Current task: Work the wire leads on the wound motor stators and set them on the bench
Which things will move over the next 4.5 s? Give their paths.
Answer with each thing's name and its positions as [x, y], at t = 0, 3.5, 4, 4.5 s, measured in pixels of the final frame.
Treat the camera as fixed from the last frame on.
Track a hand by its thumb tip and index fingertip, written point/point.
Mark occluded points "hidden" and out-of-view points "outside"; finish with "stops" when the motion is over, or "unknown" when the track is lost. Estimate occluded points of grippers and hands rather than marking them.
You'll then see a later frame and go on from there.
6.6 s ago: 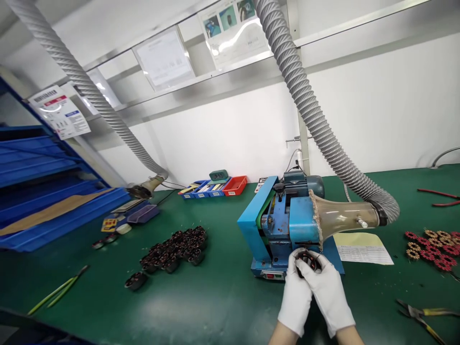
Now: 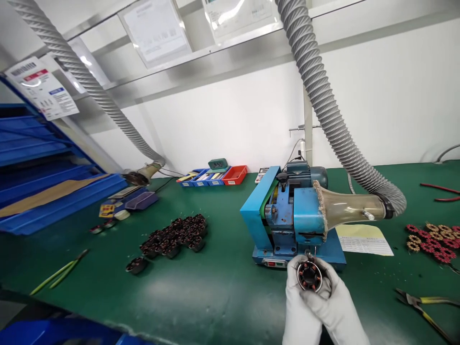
black wound motor stator with copper coils: hidden [251, 231] [277, 323] outside
left hand: [305, 266]/[303, 260] [257, 235]/[251, 232] outside/[275, 300] [295, 314]/[299, 323]

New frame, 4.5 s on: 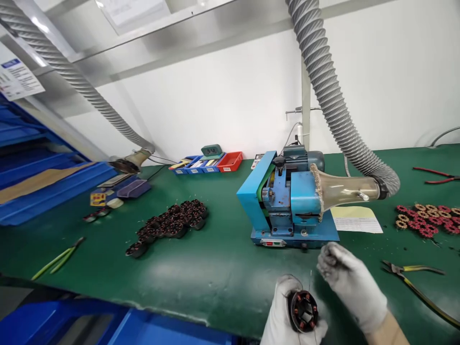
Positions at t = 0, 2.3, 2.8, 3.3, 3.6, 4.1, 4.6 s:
black wound motor stator with copper coils: [303, 310] hidden hidden hidden [308, 247] [307, 228] [310, 226]
right hand: [325, 253]/[326, 257] [350, 248]/[340, 252] unknown

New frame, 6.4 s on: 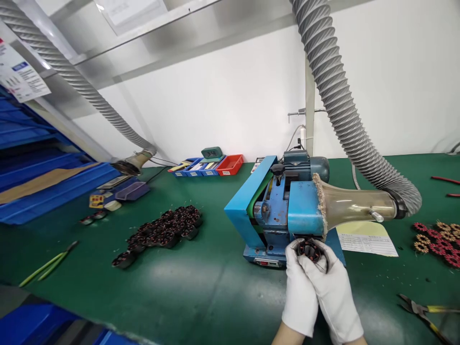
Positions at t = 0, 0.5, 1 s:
black wound motor stator with copper coils: [308, 253] [309, 271] [255, 325]
right hand: [301, 254]/[307, 242] [302, 276]/[308, 257] unknown

